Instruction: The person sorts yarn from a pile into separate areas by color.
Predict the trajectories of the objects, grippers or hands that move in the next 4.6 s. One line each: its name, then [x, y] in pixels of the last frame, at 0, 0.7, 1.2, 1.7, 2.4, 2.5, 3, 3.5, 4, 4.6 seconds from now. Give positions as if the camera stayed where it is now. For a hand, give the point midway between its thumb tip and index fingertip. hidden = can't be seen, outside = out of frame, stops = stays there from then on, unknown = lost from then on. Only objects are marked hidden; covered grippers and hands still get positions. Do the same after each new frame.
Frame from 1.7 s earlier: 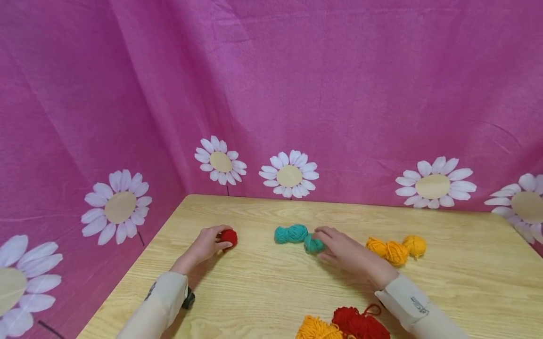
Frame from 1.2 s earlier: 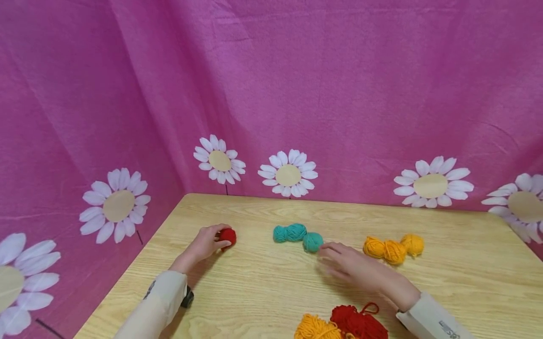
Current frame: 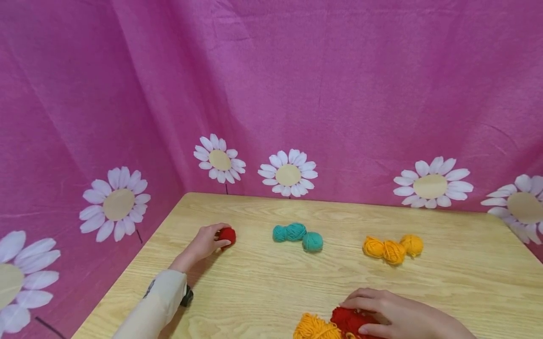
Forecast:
red yarn skein: [355, 322] [354, 322] [343, 309] [318, 290] [287, 271] [284, 268] [269, 256] [254, 249] [246, 248] [245, 250]
right hand: [349, 313] [345, 316] [335, 301] [311, 283] [283, 265] [281, 262] [266, 252] [253, 246] [245, 244] [244, 246]

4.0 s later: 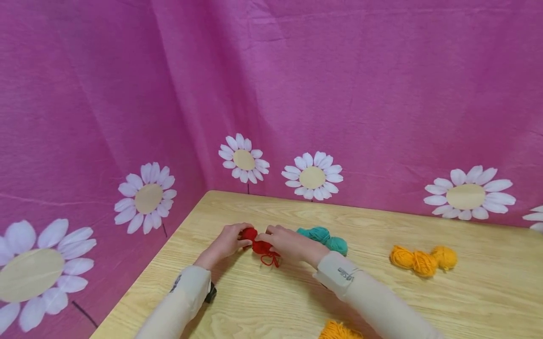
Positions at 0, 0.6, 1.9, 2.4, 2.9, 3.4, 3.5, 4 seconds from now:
right hand: [267, 245] [266, 247] [268, 245] [280, 249] [299, 262] [327, 277] [334, 280] [361, 307]

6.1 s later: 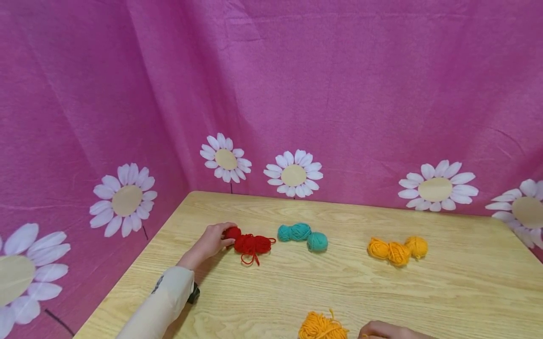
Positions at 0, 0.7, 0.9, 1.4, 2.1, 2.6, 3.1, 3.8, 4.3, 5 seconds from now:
small yellow-orange yarn ball: hidden [398, 299] [405, 288] [416, 272] [423, 270] stops
yellow-orange yarn skein: [322, 328] [322, 328] [322, 328] [322, 328] [322, 328] [322, 328] [322, 328] [322, 328] [323, 331] [333, 332]
left hand: [241, 231] [240, 231] [240, 231] [240, 231] [240, 231] [238, 227] [255, 238] [311, 291] [330, 330] [339, 328]
right hand: outside [386, 297] [392, 283] [404, 270] [409, 264] stops

